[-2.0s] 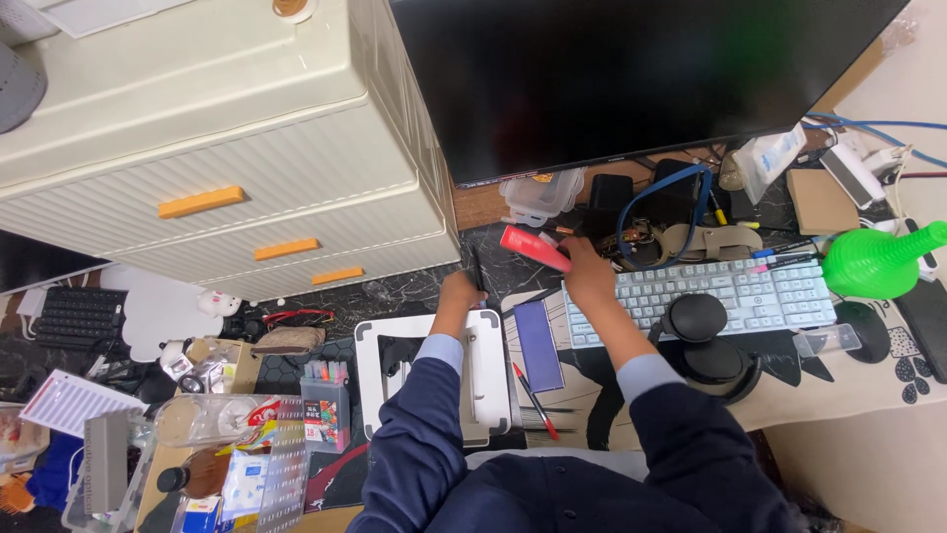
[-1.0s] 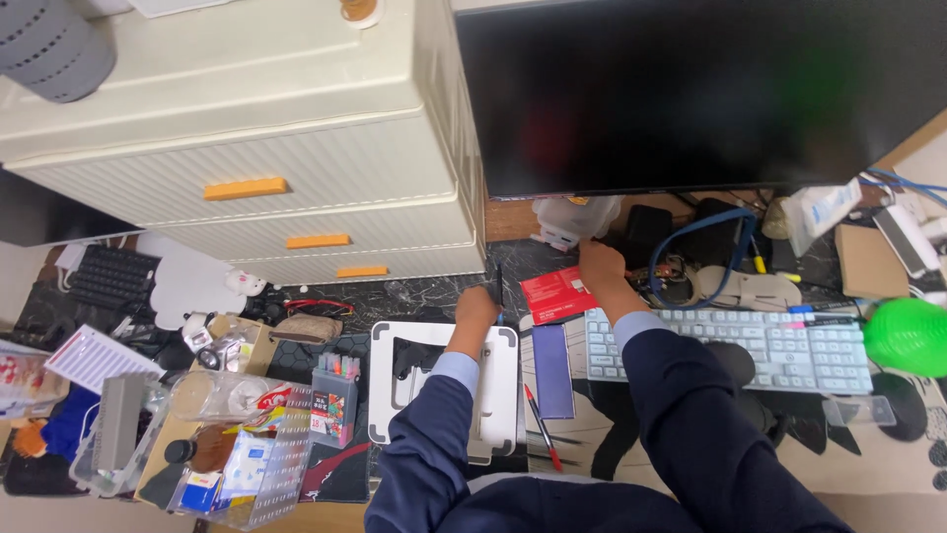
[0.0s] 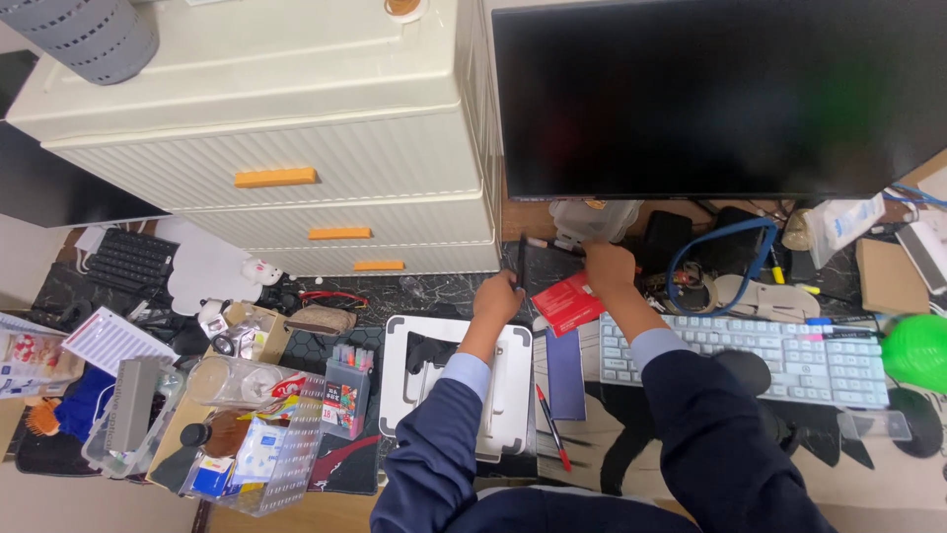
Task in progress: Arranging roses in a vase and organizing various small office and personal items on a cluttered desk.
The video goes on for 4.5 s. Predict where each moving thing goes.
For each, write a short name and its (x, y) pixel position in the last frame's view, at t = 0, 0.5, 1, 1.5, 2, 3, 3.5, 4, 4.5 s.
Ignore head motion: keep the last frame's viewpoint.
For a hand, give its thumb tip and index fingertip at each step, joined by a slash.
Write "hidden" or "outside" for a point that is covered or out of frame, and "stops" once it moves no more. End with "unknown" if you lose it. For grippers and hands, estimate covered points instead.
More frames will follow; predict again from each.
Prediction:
bunch of black markers: (521, 266) (542, 243) (561, 271) (561, 316) (556, 321) (645, 336) (671, 332) (685, 309) (697, 302)
pink-capped black marker: (836, 336) (836, 336) (836, 336) (836, 336) (836, 336) (836, 336) (836, 336) (836, 336) (811, 330)
left hand: (523, 296)/(512, 283) (551, 271)/(544, 262) (551, 298)/(547, 267) (535, 315)/(543, 294) (547, 321)/(549, 313) (661, 329)/(657, 335) (655, 359)/(675, 333) (686, 325)/(705, 320) (698, 320)/(719, 313)
right hand: (586, 260)/(587, 252) (566, 286)/(569, 281) (570, 316)/(571, 313) (553, 330)/(560, 314) (554, 341)/(562, 329) (655, 346)/(650, 328) (687, 351)/(675, 330) (784, 325)/(776, 303) (754, 331)/(745, 312)

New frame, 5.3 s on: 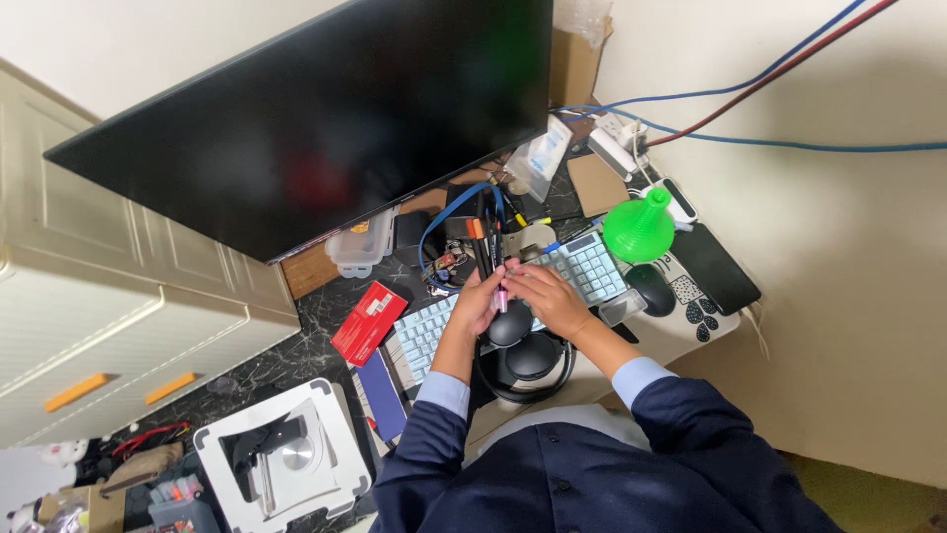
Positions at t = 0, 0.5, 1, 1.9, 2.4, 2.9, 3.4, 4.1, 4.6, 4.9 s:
bunch of black markers: (487, 259) (481, 250) (471, 252) (484, 265) (482, 247) (495, 248) (496, 247) (515, 232) (502, 247) (500, 245)
pink-capped black marker: (499, 274) (493, 268) (484, 269) (489, 289) (497, 257) (511, 242) (515, 247) hidden hidden hidden
blue-capped black marker: (568, 238) (558, 240) (559, 227) (499, 256) (495, 235) (506, 230) (508, 230) (526, 219) (510, 239) (510, 235)
yellow-capped black marker: (515, 210) (515, 210) (515, 210) (515, 210) (515, 210) (537, 193) (560, 176) (532, 223) (517, 240) (518, 237)
left hand: (501, 266)/(512, 258) (489, 261)/(500, 247) (483, 260)/(491, 247) (501, 277)/(508, 261) (504, 261)/(507, 247) (517, 257)/(516, 244) (519, 256)/(519, 243) (544, 246)/(545, 238) (525, 261)/(525, 255) (524, 258)/(527, 248)
right hand: (525, 294)/(507, 282) (562, 247)/(541, 235) (560, 235)/(548, 230) (497, 239)/(499, 230) (539, 217)/(538, 215) (524, 217)/(535, 209) (554, 188)/(565, 185) (541, 193)/(540, 205) (570, 221)/(568, 217) (568, 211)/(565, 210)

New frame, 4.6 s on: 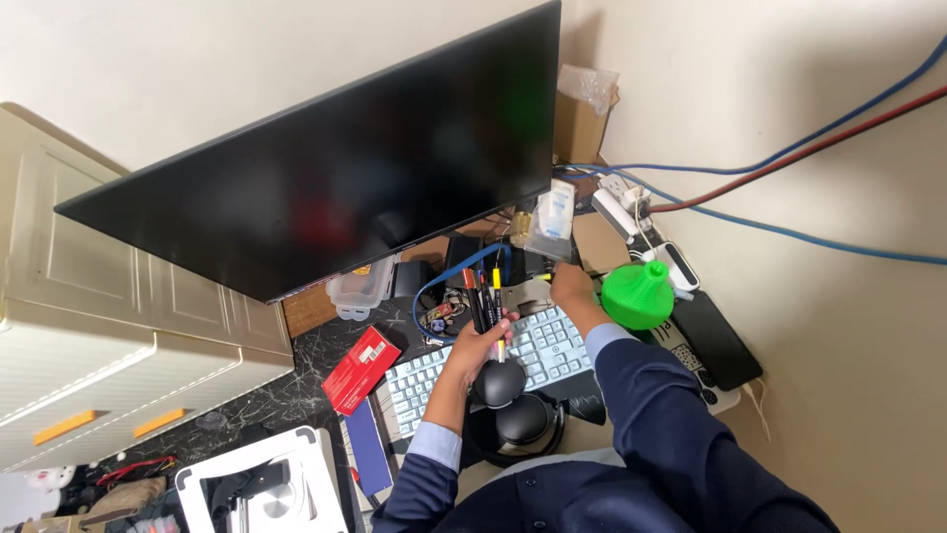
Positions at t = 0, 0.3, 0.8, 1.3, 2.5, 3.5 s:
bunch of black markers: (484, 305) (482, 302) (489, 301) (492, 309) (511, 288) (513, 272)
yellow-capped black marker: (497, 302) (499, 299) (506, 299) (501, 310) (523, 285) (521, 266)
yellow-capped black marker: (550, 277) (554, 272) (517, 303) (509, 311) (531, 286) (529, 266)
green plastic vase: (638, 293) (638, 293) (638, 293) (638, 293) (576, 250) (551, 243)
left hand: (505, 321)/(507, 314) (505, 318)/(510, 307) (510, 315)/(512, 313) (510, 325)/(513, 313) (530, 304)/(529, 293) (535, 283)/(533, 275)
right hand: (557, 277)/(556, 272) (554, 269)/(552, 268) (514, 335)/(528, 318) (518, 350)/(516, 333) (574, 237)/(597, 228) (591, 249)/(596, 228)

